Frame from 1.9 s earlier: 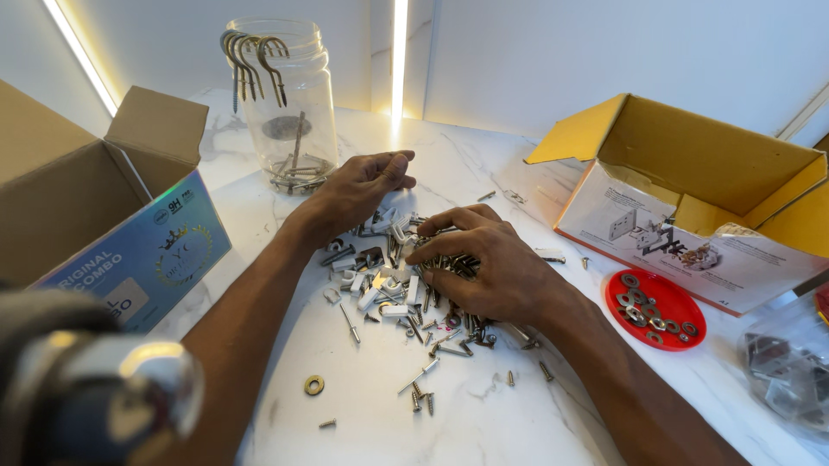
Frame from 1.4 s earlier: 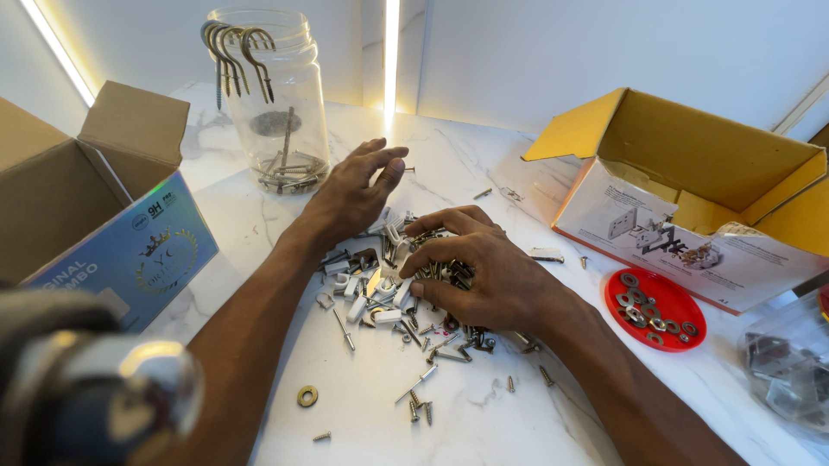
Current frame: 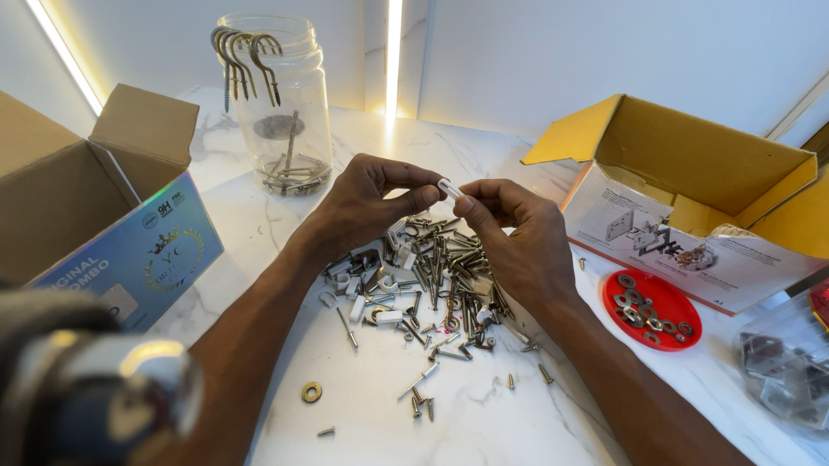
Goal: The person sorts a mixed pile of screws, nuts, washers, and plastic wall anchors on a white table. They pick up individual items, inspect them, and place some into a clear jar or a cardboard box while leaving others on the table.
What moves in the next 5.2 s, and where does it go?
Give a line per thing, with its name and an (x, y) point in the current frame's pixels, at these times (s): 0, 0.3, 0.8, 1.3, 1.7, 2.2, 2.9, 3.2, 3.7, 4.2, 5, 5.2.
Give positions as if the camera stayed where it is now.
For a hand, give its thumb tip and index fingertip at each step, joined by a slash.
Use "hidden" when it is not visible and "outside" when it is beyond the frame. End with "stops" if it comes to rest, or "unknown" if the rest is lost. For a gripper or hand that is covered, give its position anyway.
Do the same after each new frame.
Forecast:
white plastic cable clip: (449, 189) (450, 191) (446, 199) (446, 205) (444, 190) (420, 167) (103, 205) (45, 232) hidden hidden hidden hidden
left hand: (440, 197)/(447, 188) (438, 187)/(446, 187) (441, 186)/(442, 213) (436, 183)/(431, 222) (433, 175)/(436, 204) (404, 156)/(416, 190) (395, 146)/(399, 170) (395, 151)/(401, 173) (395, 156)/(397, 176) (359, 132)/(376, 157) (371, 144)/(381, 159) (376, 149)/(389, 166)
right hand: (458, 204)/(462, 196) (456, 205)/(461, 205) (445, 222)/(452, 181) (457, 211)/(448, 192) (446, 209)/(450, 188) (423, 185)/(428, 171) (117, 226)/(127, 193) (56, 250)/(76, 225) (29, 250)/(57, 222) (225, 207)/(237, 199) (426, 183)/(419, 173) (422, 214)/(407, 192)

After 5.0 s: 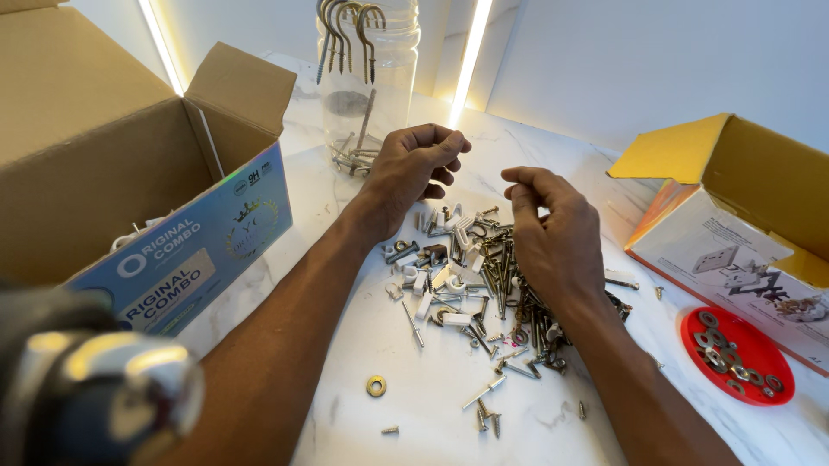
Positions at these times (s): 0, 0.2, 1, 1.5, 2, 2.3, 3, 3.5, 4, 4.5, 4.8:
long thin silver nail: (412, 324) (412, 324) (412, 324) (412, 324) (412, 324) (412, 324) (412, 324) (413, 314) (461, 235) (506, 161) (500, 164)
short silver nail: hidden hidden hidden hidden hidden (493, 210) (485, 193) (486, 191) (487, 174) (477, 148) (489, 156)
left hand: (461, 137)/(466, 154) (465, 143)/(471, 162) (443, 202)/(480, 187) (474, 213)/(478, 194) (466, 219)/(472, 218) (488, 216)/(486, 210) (480, 194)/(476, 186) (481, 192)/(475, 185) (478, 185)/(475, 172) (476, 158)/(468, 160) (484, 166)/(478, 169)
right hand: (516, 186)/(506, 174) (501, 217)/(485, 191) (546, 228)/(518, 199) (524, 224)/(510, 200) (495, 229)/(499, 231) (496, 215)/(502, 212) (424, 346)/(444, 301) (414, 346)/(421, 311) (422, 277)/(433, 278) (513, 184)/(511, 172) (509, 186)/(509, 176)

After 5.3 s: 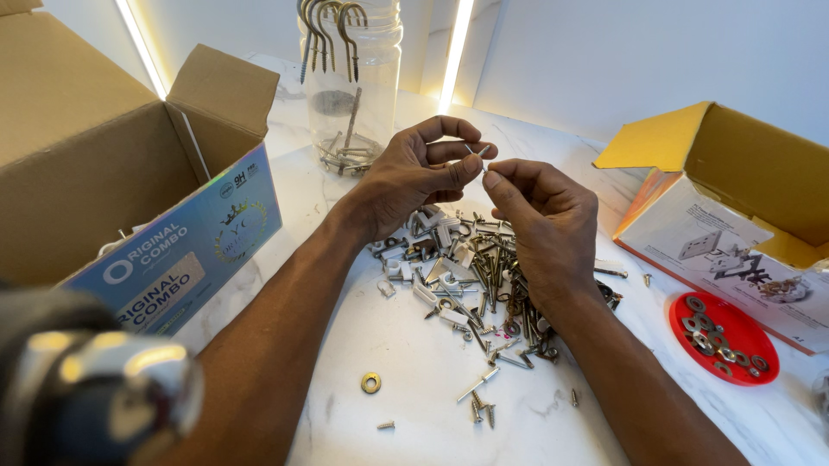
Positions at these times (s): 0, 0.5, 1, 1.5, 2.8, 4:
long thin silver nail: (475, 157) (494, 151) (492, 151) (479, 154) (476, 155) (468, 158)
left hand: (477, 167)/(477, 142) (481, 174)/(485, 127) (481, 173)/(487, 126) (478, 166)/(487, 130) (480, 165)/(489, 140) (480, 177)/(487, 149)
right hand: (493, 179)/(490, 169) (509, 169)/(504, 167) (507, 169)/(501, 166) (493, 175)/(487, 168) stops

